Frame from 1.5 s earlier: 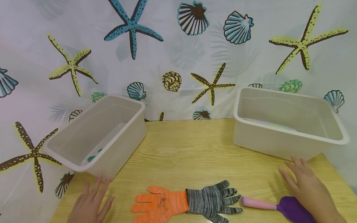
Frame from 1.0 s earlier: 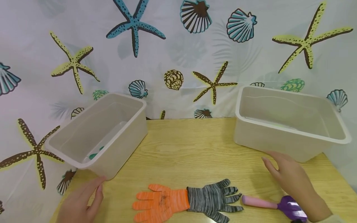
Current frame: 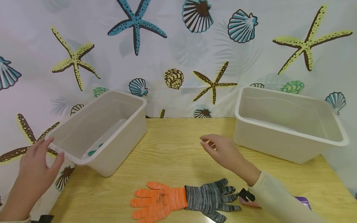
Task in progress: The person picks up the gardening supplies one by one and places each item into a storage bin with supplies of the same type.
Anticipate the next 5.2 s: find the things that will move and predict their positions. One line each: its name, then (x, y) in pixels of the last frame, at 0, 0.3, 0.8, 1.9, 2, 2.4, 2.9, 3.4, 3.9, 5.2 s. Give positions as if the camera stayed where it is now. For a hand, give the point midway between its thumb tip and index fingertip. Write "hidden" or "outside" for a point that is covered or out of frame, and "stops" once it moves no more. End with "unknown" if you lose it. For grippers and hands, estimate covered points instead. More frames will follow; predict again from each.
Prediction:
beige plastic bin with a green glove: (102, 132) (102, 132) (102, 132) (102, 132) (102, 132) (102, 131) (103, 131) (105, 131) (108, 131) (123, 131)
left hand: (64, 143) (60, 144) (56, 145) (66, 144) (66, 144) (66, 144) (66, 143) (66, 142) (67, 139) (84, 131)
right hand: (200, 140) (183, 137) (161, 126) (140, 115) (140, 115) (141, 113) (140, 115) (142, 115) (145, 117) (159, 127)

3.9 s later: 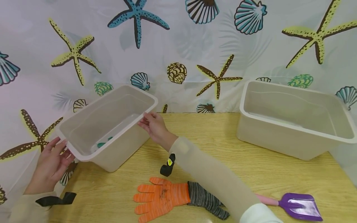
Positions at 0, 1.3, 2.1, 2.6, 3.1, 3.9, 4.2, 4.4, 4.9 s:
beige plastic bin with a green glove: (110, 128) (125, 128) (134, 130) (138, 132) (142, 133) (146, 136) stops
left hand: (69, 136) (86, 127) (97, 124) (102, 122) (107, 120) (112, 119) stops
right hand: (147, 113) (162, 124) (168, 134) (170, 140) (170, 148) (170, 158) (171, 160) (171, 160) (175, 161)

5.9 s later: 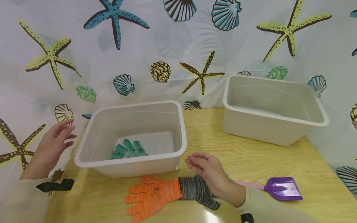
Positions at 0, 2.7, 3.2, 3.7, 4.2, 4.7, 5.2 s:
beige plastic bin with a green trowel: (272, 109) (272, 109) (272, 109) (269, 108) (264, 109) (261, 109) (258, 110)
left hand: (81, 123) (229, 108) (232, 108) (231, 110) (225, 111) (223, 114) (222, 117)
right hand: (192, 155) (315, 108) unknown

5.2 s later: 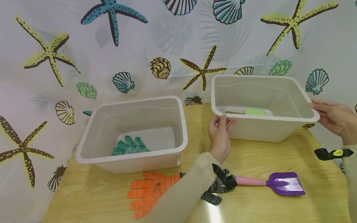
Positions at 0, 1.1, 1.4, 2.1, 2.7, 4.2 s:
beige plastic bin with a green trowel: (261, 107) (253, 113) (251, 115) (245, 119) (241, 121) (238, 121)
left hand: (224, 114) (217, 126) (214, 129) (210, 138) (208, 142) (204, 144)
right hand: (304, 103) (297, 108) (294, 110) (289, 112) (285, 112) (282, 112)

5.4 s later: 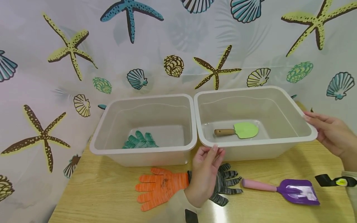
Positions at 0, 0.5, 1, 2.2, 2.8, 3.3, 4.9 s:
left hand: (214, 146) (210, 170) (154, 137) (110, 112) stops
right hand: (299, 116) (304, 111) (279, 117) (194, 179) (188, 184) (185, 184) (179, 181)

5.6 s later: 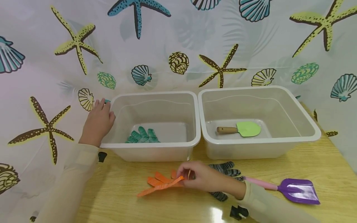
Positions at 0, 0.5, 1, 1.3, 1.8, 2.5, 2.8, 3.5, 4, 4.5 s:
orange work glove: (164, 183) (167, 187) (168, 177) (166, 162) (164, 134) (157, 111) (154, 104) (146, 103) (144, 109) (146, 117)
right hand: (181, 178) (180, 177) (181, 166) (182, 152) (180, 124) (169, 100) (163, 94) (151, 94) (147, 99) (146, 103)

